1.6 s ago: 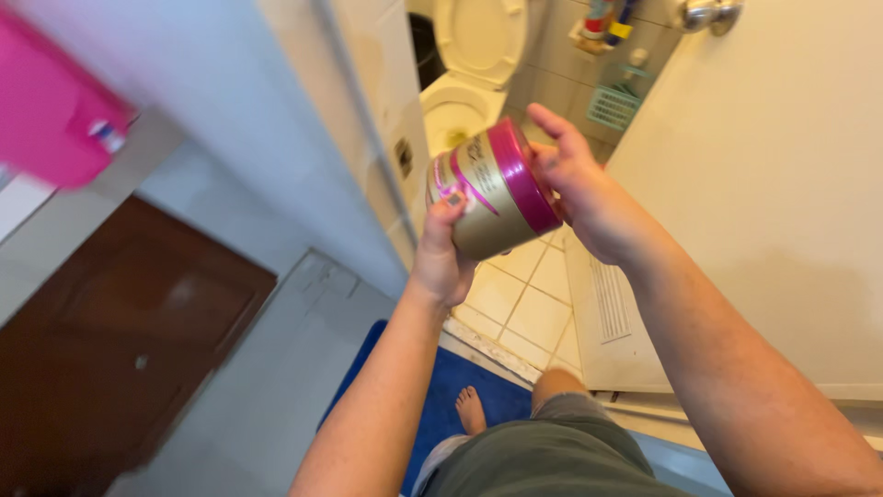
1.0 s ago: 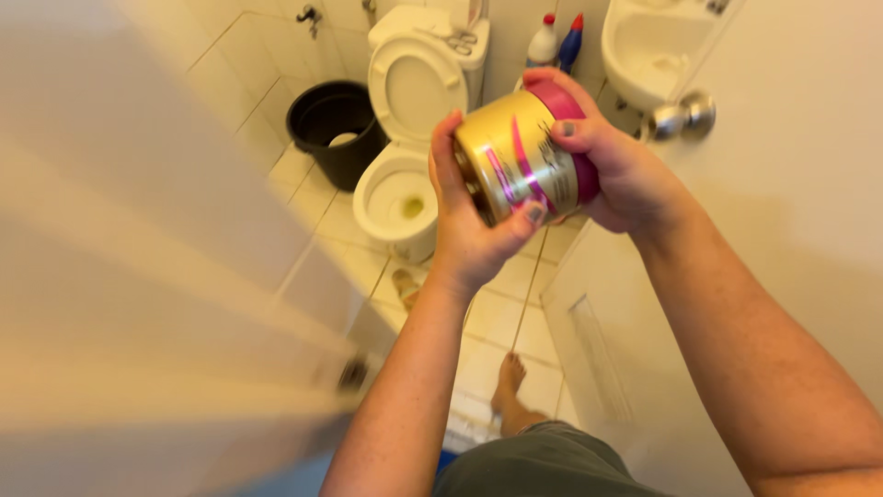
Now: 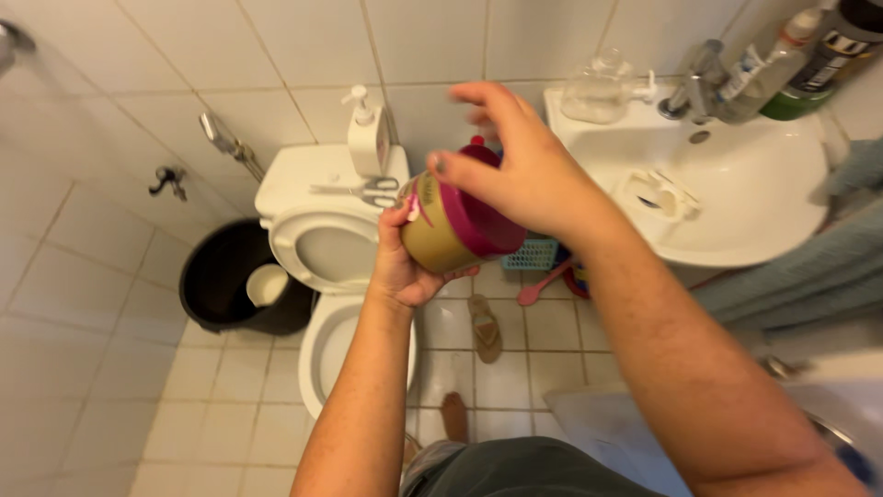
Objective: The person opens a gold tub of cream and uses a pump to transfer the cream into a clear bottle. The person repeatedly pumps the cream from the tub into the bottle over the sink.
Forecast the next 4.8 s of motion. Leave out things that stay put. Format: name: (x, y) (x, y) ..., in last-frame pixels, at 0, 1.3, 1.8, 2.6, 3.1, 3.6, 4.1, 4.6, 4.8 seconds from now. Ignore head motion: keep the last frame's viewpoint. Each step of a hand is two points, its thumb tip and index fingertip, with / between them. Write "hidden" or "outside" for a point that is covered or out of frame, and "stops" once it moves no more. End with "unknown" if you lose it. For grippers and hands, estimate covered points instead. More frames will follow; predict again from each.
gold cream tub: (444, 224) (535, 167) (566, 150) (586, 94) (582, 36) (597, 24) (583, 16) (557, 8) (546, 4)
pink tub lid: (486, 210) (594, 130) (718, 39) (734, 141) (737, 156) (670, 163) (675, 128) (683, 107) (683, 107)
white dispenser pump: (639, 90) (639, 90) (639, 90) (639, 90) (639, 90) (639, 90) (639, 90) outside outside
left hand: (400, 201)/(453, 190) (515, 133)/(558, 151) (524, 109)/(569, 139) (540, 54)/(587, 70) outside/(579, 4) outside outside outside outside
right hand: (445, 169)/(464, 97) (587, 197)/(572, 97) (687, 119)/outside (790, 124)/(737, 125) (771, 145)/(753, 145) (699, 148)/(694, 165) (704, 114)/(709, 125) (651, 51)/(653, 49) (658, 51)/(659, 48)

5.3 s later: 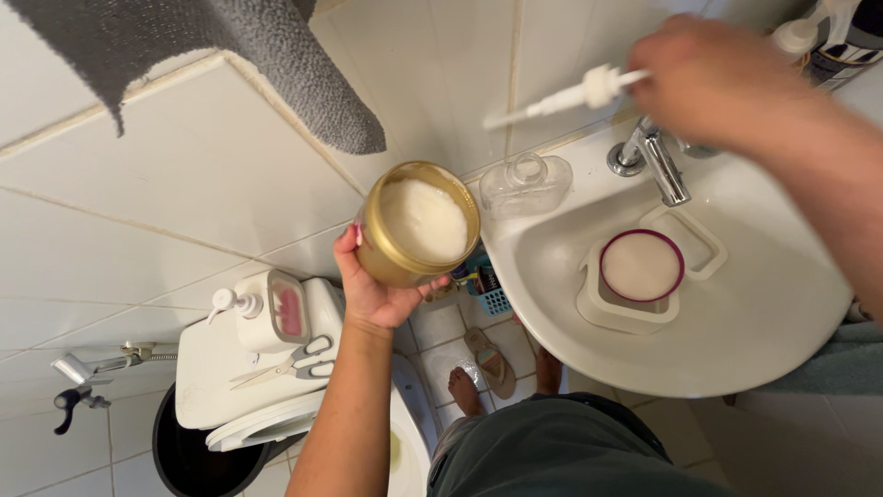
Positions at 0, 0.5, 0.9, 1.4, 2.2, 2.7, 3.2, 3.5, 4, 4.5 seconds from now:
gold cream tub: (418, 225) (438, 200) (465, 176) (474, 178) (462, 168) (458, 170) (461, 175) (462, 169) (457, 172) (457, 181)
white dispenser pump: (593, 88) (718, 89) (736, 78) (724, 106) (686, 95) (668, 76) (605, 61) (633, 57) (629, 41) (655, 51)
left hand: (346, 225)/(408, 205) (371, 195)/(430, 179) (394, 166)/(457, 155) (406, 163)/(469, 160) (406, 158)/(448, 151) (406, 166)/(442, 150) (416, 176)/(440, 157) (416, 177)/(439, 151) (415, 185)/(422, 150) (416, 195)/(441, 175)
right hand: (636, 92)/(639, 83) (762, 98)/(766, 72) (747, 103)/(759, 83) (740, 143)/(733, 114) (657, 114)/(649, 109) (634, 100)/(617, 78) (579, 86)/(559, 76) (539, 126)/(525, 105) (555, 133)/(537, 117) (583, 137)/(563, 122)

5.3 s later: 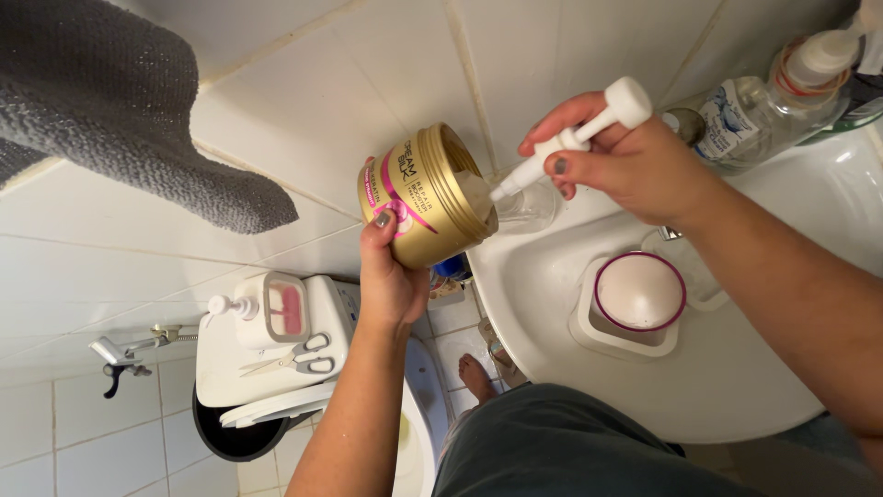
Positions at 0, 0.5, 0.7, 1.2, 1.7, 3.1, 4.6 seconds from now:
white dispenser pump: (561, 148) (579, 133) (592, 125) (611, 114) (603, 127) (596, 122) (609, 102)
left hand: (383, 211)/(409, 180) (381, 208)/(409, 176) (383, 207)/(407, 175) (388, 204)/(387, 159) (391, 205)/(388, 158) (385, 194)/(417, 167) (384, 189)/(415, 165)
right hand: (555, 167)/(538, 143) (580, 143)/(566, 120) (592, 135)/(580, 110) (615, 123)/(603, 95) (604, 141)/(589, 114) (593, 135)/(580, 110) (605, 102)/(595, 81)

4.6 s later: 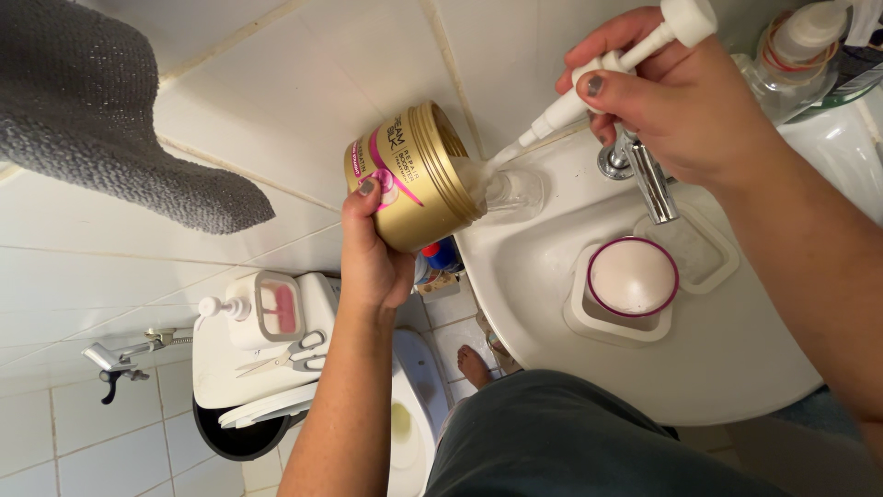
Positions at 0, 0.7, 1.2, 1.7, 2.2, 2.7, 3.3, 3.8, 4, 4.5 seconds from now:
white dispenser pump: (595, 83) (591, 95) (595, 86) (565, 133) (596, 107) (605, 93) (586, 106) (609, 74) (567, 74) (581, 81)
right hand: (591, 83)/(580, 61) (579, 109)/(567, 84) (586, 106)/(573, 74) (552, 154)/(535, 130) (584, 123)/(572, 98) (596, 109)/(584, 81) (573, 120)/(563, 98) (601, 93)/(594, 62) (559, 86)/(547, 52) (574, 78)/(563, 61)

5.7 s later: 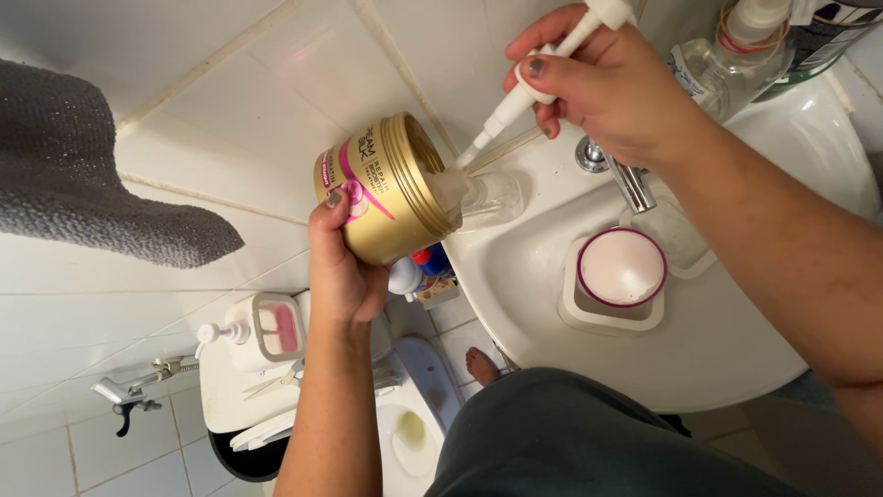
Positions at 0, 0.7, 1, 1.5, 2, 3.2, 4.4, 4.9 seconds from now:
white dispenser pump: (537, 77) (554, 83) (541, 104) (551, 104) (523, 153) (556, 109) (520, 143) (501, 92)
left hand: (334, 194)/(370, 173) (337, 198)/(369, 176) (331, 202)/(365, 176) (334, 204)/(368, 181) (325, 204)/(367, 173) (336, 208)/(371, 185) (333, 209)/(377, 185) (332, 214)/(374, 189)
right hand: (535, 67)/(523, 53) (551, 78)/(539, 62) (528, 115)/(515, 96) (541, 118)/(526, 91) (514, 174)/(494, 150) (547, 119)/(535, 93) (500, 179)/(483, 147) (499, 93)/(485, 70)

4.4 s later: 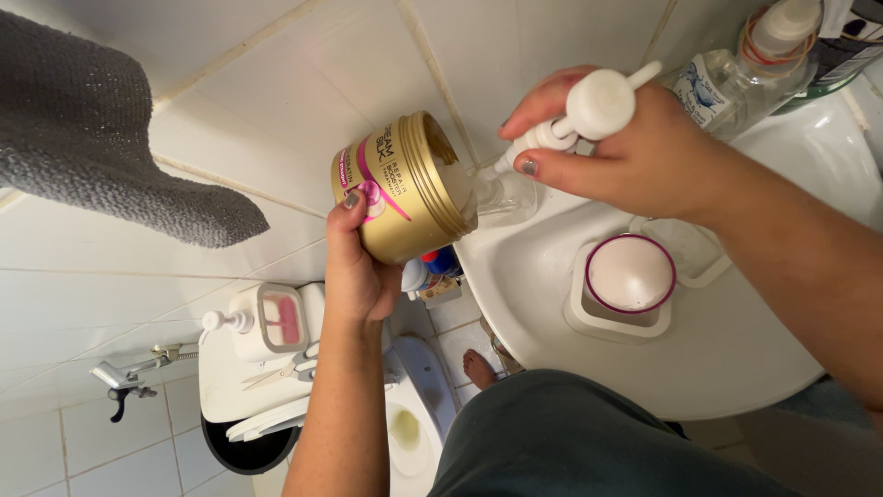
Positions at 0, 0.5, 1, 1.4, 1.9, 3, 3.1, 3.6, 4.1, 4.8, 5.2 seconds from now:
white dispenser pump: (550, 137) (533, 85) (558, 93) (573, 88) (569, 78) (562, 103) (563, 103) (598, 77) (565, 76) (582, 86) (561, 93)
left hand: (353, 194)/(396, 173) (351, 199)/(393, 177) (352, 193)/(393, 169) (359, 196)/(357, 151) (354, 193)/(350, 151) (363, 187)/(377, 151) (362, 185)/(379, 150) (357, 191)/(372, 155) (366, 201)/(377, 149) (361, 196)/(344, 147) (362, 194)/(345, 147)
right hand: (527, 172)/(513, 139) (532, 86)/(519, 63) (560, 80)/(544, 74) (576, 72)/(562, 65) (562, 72)/(550, 57) (542, 124)/(528, 95) (544, 124)/(534, 99) (587, 85)/(577, 61) (565, 61)/(551, 51) (578, 80)/(565, 65) (546, 102)/(539, 76)

